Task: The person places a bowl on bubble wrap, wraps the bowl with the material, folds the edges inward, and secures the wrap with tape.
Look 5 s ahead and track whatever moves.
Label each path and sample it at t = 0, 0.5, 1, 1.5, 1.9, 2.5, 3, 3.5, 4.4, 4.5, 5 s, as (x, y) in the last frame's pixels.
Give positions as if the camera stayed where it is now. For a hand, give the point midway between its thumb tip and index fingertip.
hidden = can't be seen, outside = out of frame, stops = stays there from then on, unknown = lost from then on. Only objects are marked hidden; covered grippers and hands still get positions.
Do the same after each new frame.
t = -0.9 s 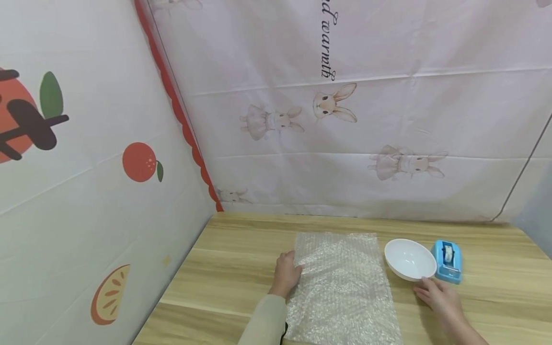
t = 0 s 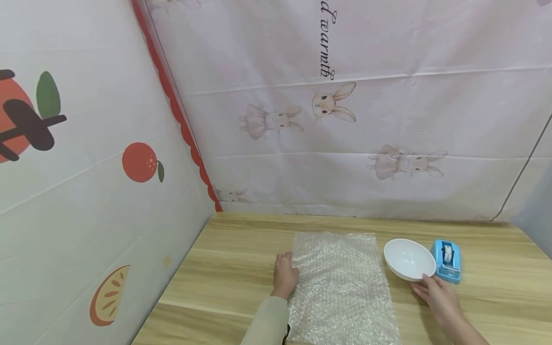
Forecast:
white bowl: (409, 260) (409, 260) (408, 260) (400, 259) (388, 259) (366, 259) (349, 260) (341, 264) stops
right hand: (423, 272) (423, 270) (422, 271) (413, 270) (402, 270) (380, 268) (364, 271) (355, 275) stops

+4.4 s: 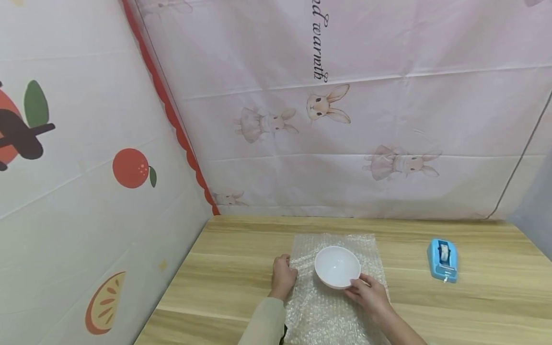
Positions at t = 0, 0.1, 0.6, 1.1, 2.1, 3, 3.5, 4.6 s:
left hand: (288, 264) (288, 264) (288, 259) (289, 254) (293, 247) (303, 240) (305, 239) (322, 265)

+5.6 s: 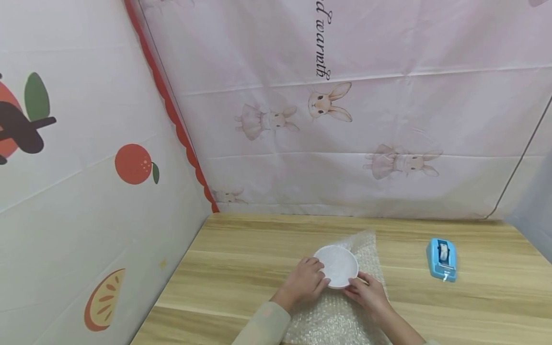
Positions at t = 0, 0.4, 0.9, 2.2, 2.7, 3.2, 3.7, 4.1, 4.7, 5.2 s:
right hand: (349, 276) (356, 269) (385, 254) (371, 248) (366, 246) (366, 243) (361, 243) (358, 244) (345, 252) (341, 263)

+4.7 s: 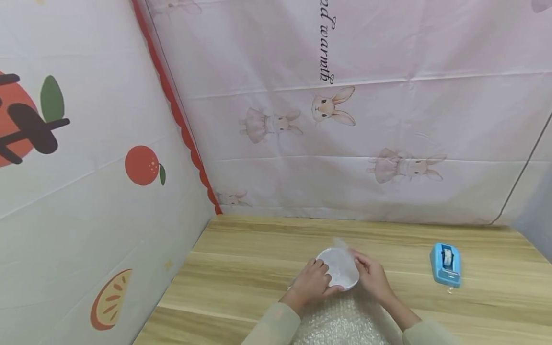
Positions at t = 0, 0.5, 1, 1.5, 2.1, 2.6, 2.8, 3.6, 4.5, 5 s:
left hand: (328, 285) (329, 286) (330, 283) (333, 277) (333, 280) (307, 274) (295, 280) (282, 329) (279, 322) (286, 304)
right hand: (347, 255) (343, 266) (344, 272) (343, 274) (336, 279) stops

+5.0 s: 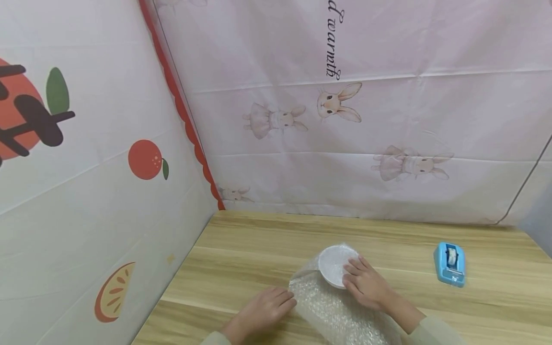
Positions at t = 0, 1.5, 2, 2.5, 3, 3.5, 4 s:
clear bubble wrap sheet: (340, 295) (343, 288) (348, 288) stops
left hand: (289, 300) (324, 261) (347, 265) (348, 263) (340, 253) (339, 255) (313, 246)
right hand: (340, 280) (342, 282) (344, 277) (339, 277) (338, 274) (345, 264) (347, 270)

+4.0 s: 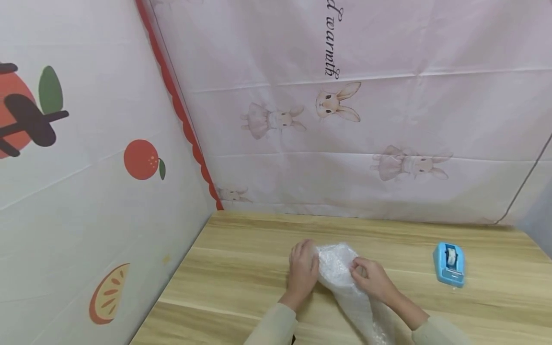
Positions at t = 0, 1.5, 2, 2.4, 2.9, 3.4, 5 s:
clear bubble wrap sheet: (348, 287) (348, 286) (348, 286) (349, 286) (349, 285) (350, 285) (359, 287)
left hand: (312, 247) (331, 269) (336, 277) (339, 278) (346, 285) stops

